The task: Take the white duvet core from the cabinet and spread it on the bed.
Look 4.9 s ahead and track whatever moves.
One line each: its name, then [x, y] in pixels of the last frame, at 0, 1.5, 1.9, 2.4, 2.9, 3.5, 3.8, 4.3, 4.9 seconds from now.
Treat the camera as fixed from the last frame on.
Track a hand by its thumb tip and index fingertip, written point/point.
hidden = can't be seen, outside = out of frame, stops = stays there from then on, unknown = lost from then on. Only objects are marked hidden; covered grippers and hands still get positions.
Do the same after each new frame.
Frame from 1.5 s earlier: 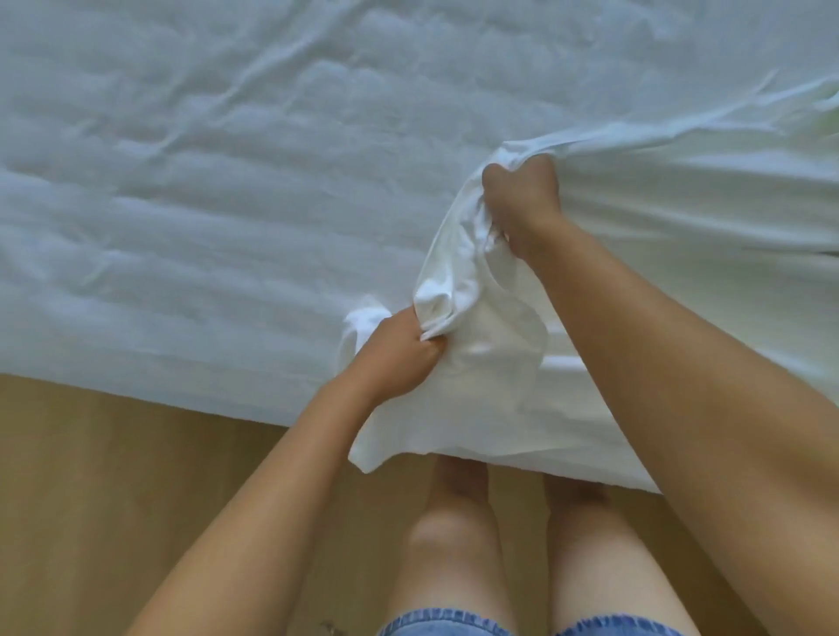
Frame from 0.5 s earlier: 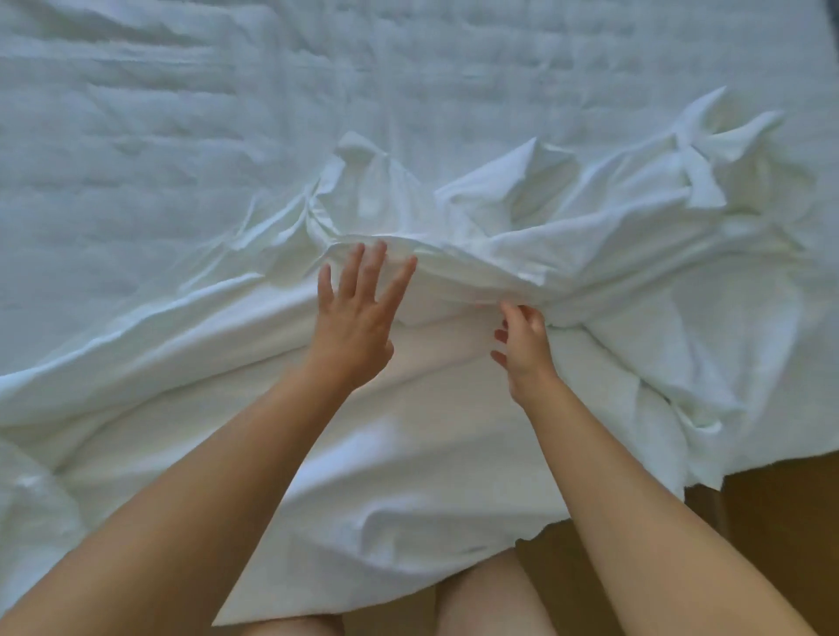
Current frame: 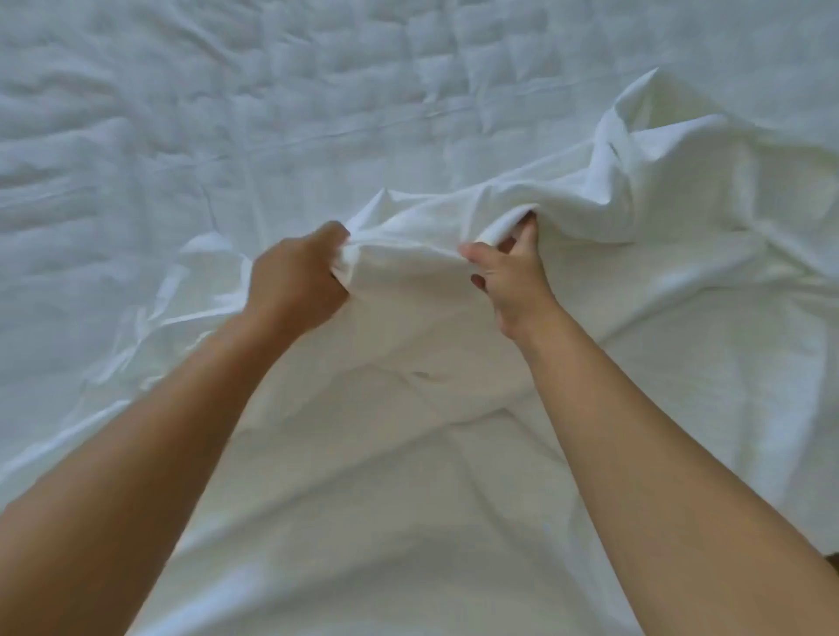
white duvet fabric: [433, 393] [514, 286] [506, 302] [448, 374] [483, 378] [629, 256] [593, 235] [603, 172] [564, 30]
left hand: [340, 259]/[339, 242] [463, 203]/[391, 143] [518, 232]/[448, 198] [621, 406]/[551, 337] [666, 387]/[646, 378] [777, 206]/[755, 144] [723, 278]/[700, 209] [712, 107]/[709, 88] outside
right hand: [461, 244]/[505, 207] [634, 231]/[710, 195] [596, 193]/[602, 196] [621, 336]/[659, 263] [677, 362]/[689, 335] [794, 183]/outside [755, 143]/[830, 131] [700, 22]/outside outside

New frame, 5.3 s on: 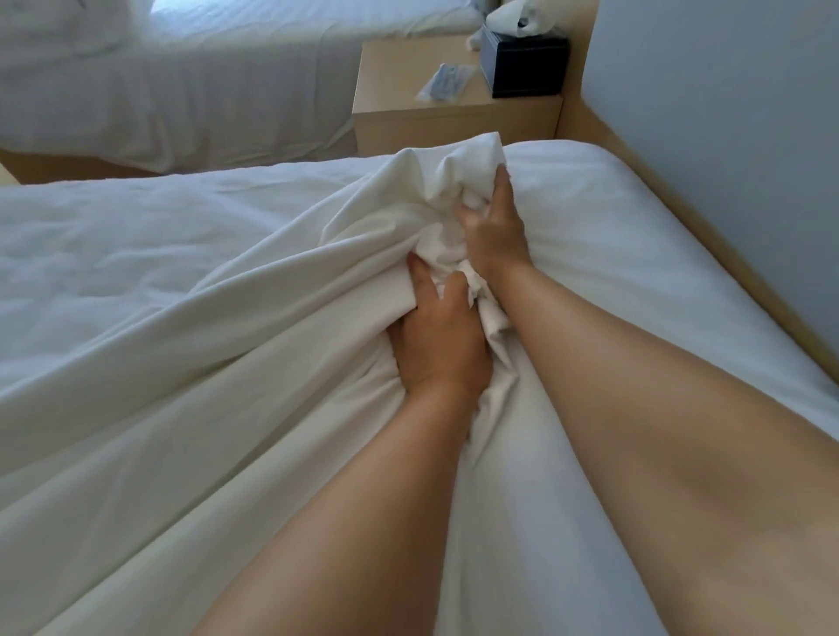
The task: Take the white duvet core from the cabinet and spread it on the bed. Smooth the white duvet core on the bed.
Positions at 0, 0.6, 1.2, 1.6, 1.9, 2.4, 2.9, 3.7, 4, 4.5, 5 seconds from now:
white duvet fabric: [223, 420] [169, 445] outside hidden hidden hidden hidden hidden outside stops
left hand: [465, 317]/[461, 287] [480, 303]/[473, 255] outside unknown
right hand: [454, 197]/[497, 163] [468, 496]/[493, 434] outside unknown

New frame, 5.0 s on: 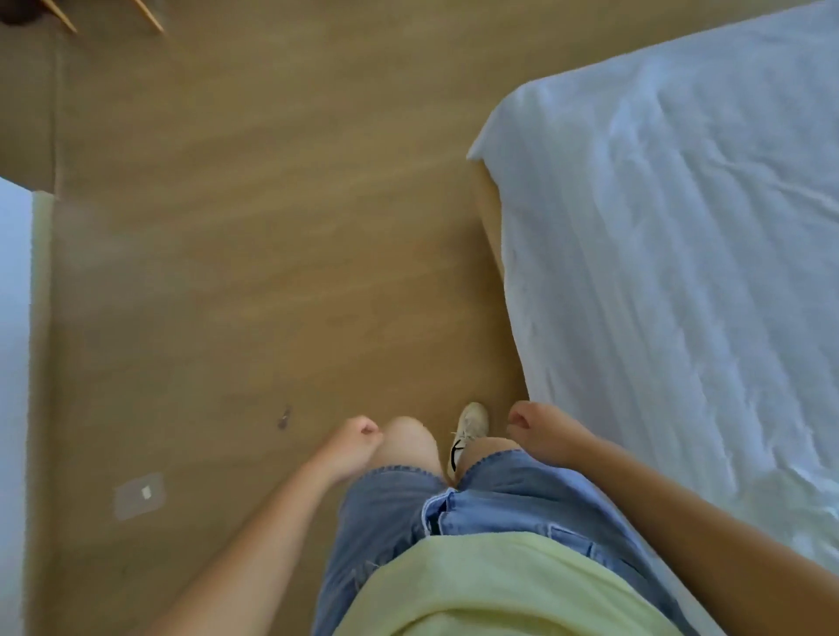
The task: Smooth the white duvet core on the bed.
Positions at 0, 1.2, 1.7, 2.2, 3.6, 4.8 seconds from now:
white duvet fabric: [796, 514] [796, 514] [796, 514] [796, 514] [796, 514] outside
left hand: [380, 434]/[383, 437] outside outside outside outside outside
right hand: [512, 423]/[513, 428] outside outside outside outside outside

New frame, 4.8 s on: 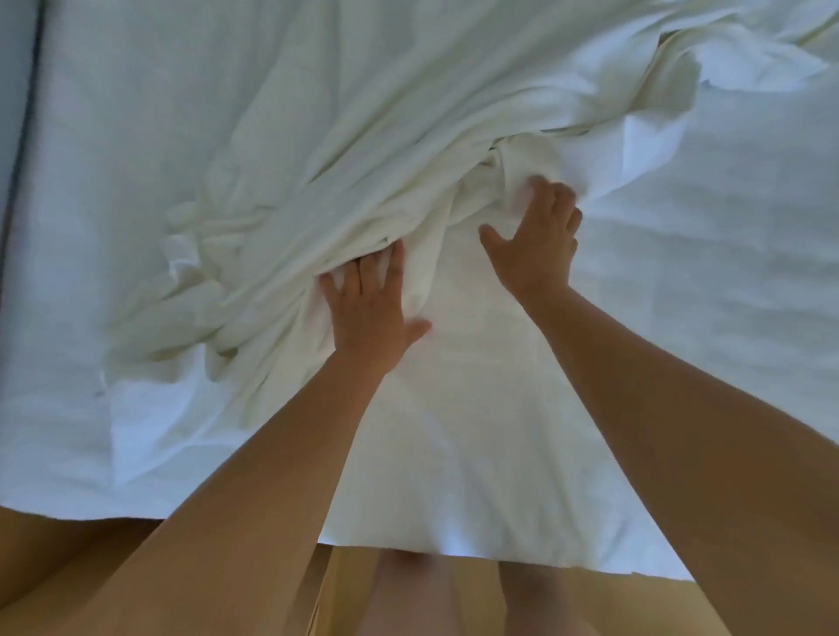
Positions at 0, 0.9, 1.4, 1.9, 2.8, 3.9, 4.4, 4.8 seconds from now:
white duvet fabric: [393, 170] [615, 511] outside [721, 481] [121, 521] [376, 86] [259, 2] outside
left hand: [423, 320]/[388, 240] [535, 561]/[530, 467] outside/[679, 635] outside/[699, 584] [180, 449]/[174, 448] [272, 200]/[210, 174] [188, 149]/[168, 161] [72, 178]/outside
right hand: [483, 228]/[535, 181] [566, 580]/[563, 558] [651, 561]/[652, 554] outside [156, 424]/[228, 362] [302, 89]/[349, 81] [254, 104]/[260, 124] [23, 92]/[79, 81]

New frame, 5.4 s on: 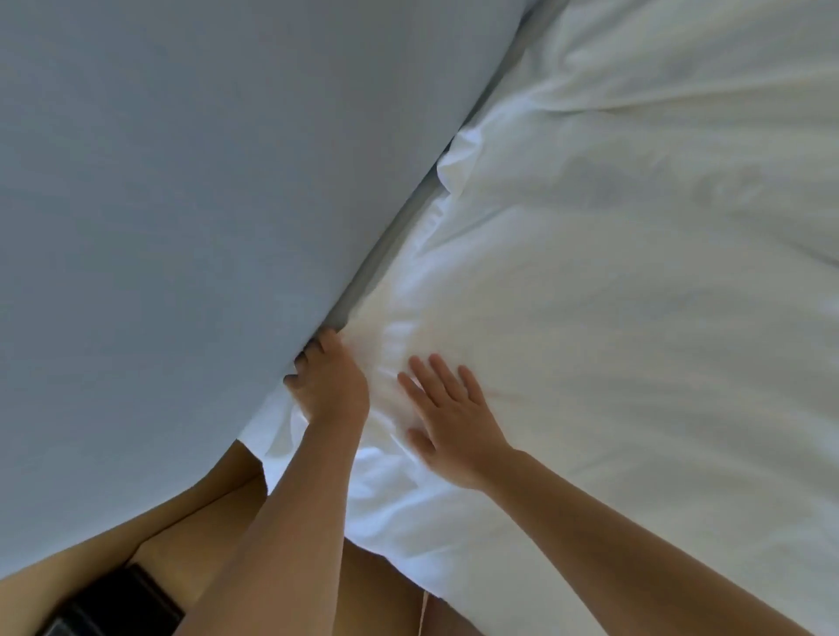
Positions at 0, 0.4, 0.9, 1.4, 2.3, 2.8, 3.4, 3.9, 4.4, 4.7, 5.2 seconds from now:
white duvet fabric: [603, 275] [601, 321] [601, 321] outside outside outside outside outside outside outside [717, 295]
left hand: [340, 353]/[322, 331] outside/[585, 577] outside outside outside outside outside outside [764, 526]/[684, 479] [670, 455]/[642, 434] [479, 333]/[399, 232]
right hand: [407, 422]/[400, 365] outside/[686, 576] outside outside outside outside outside outside outside/[760, 447] [657, 318]/[645, 318] [558, 305]/[578, 313]

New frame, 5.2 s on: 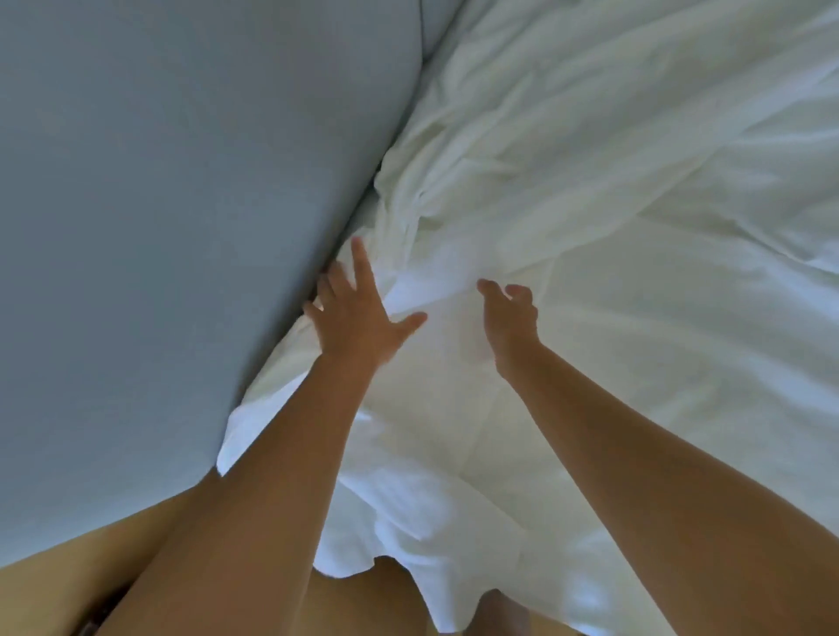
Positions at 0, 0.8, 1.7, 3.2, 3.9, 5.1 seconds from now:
white duvet fabric: [590, 249] [543, 277] [497, 301] [692, 422] [713, 473] [565, 355]
left hand: [423, 310]/[345, 238] [392, 337]/[363, 272] [380, 332]/[335, 285] [579, 556]/[619, 500] [513, 537]/[513, 501] [350, 411]/[312, 350]
right hand: [482, 279]/[505, 285] [433, 337]/[432, 295] [412, 343]/[410, 344] [766, 515]/[788, 513] outside [382, 353]/[420, 320]

